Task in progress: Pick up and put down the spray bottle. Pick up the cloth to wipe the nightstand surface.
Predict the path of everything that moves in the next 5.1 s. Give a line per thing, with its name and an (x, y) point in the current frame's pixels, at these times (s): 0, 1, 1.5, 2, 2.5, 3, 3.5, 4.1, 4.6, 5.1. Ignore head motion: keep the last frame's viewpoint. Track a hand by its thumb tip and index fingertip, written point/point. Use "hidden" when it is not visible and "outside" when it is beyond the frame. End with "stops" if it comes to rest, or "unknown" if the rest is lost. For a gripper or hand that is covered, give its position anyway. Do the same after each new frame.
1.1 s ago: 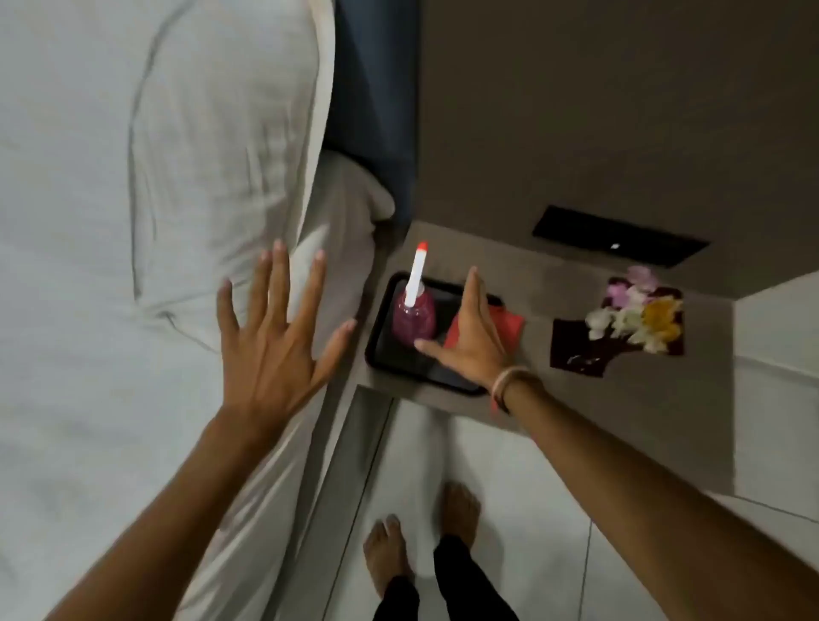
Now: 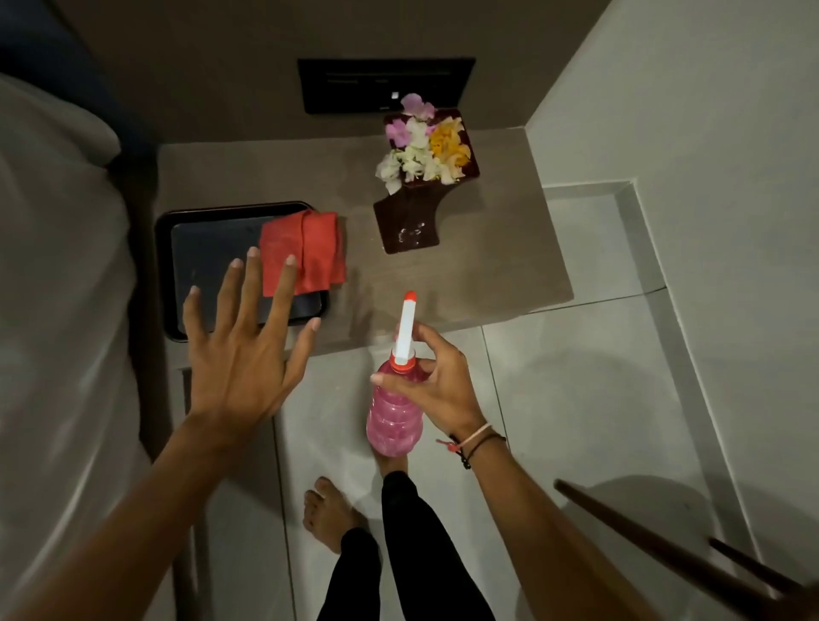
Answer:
pink spray bottle: (397, 399) (188, 248) (167, 263) stops
red cloth: (305, 252) (305, 252) (305, 252) (303, 251) (342, 275) (448, 316) (505, 282) (431, 237) (410, 274) (419, 232)
left hand: (310, 324)/(280, 260) (71, 332)/outside (152, 331)/(95, 275) (281, 264)/(259, 248) (308, 283)/(306, 270) (460, 189)/(445, 125) (473, 163)/(481, 118) (473, 160)/(482, 120) (473, 169)/(482, 127) (470, 168)/(484, 128)
right hand: (377, 379)/(402, 329) (113, 244)/(140, 165) (206, 275)/(231, 188) (311, 257)/(334, 252) (329, 271)/(346, 260) (457, 306)/(449, 295) (502, 278)/(520, 275) (399, 243)/(446, 224) (410, 284)/(420, 261) (391, 230)/(442, 225)

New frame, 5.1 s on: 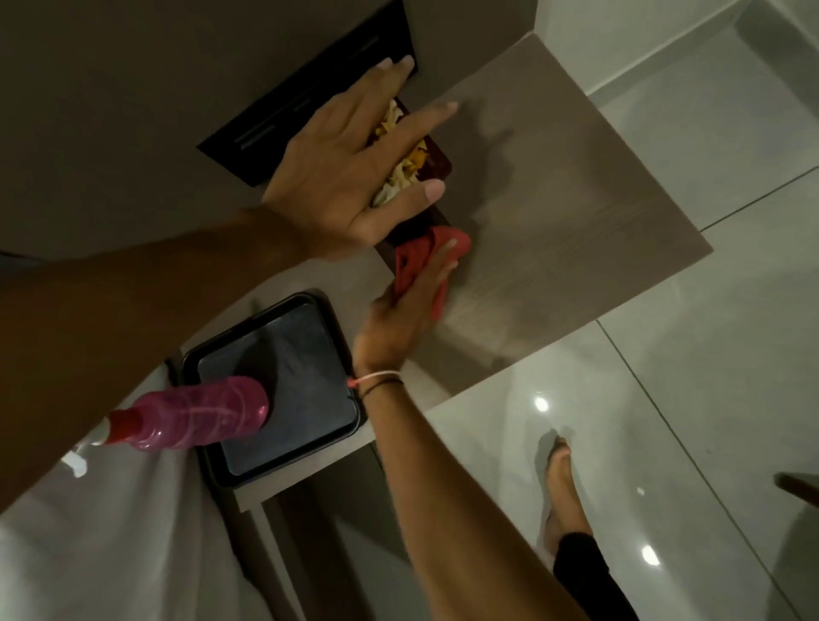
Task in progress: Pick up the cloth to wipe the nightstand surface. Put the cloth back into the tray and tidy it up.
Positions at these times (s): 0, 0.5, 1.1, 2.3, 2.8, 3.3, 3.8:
red cloth: (429, 265) (413, 304) (399, 313) (449, 246) (447, 339) (284, 380) (287, 391)
left hand: (432, 177)/(436, 99) (433, 178)/(438, 93) (431, 177)/(437, 93) (430, 177)/(436, 96) (325, 167)/(300, 129) (271, 394)/(229, 373) (217, 500)/(230, 475)
right hand: (388, 285)/(451, 247) (407, 343)/(418, 278) (380, 345)/(364, 293) (432, 283)/(458, 230) (478, 309)/(448, 294) (290, 358)/(302, 355) (338, 411)/(335, 387)

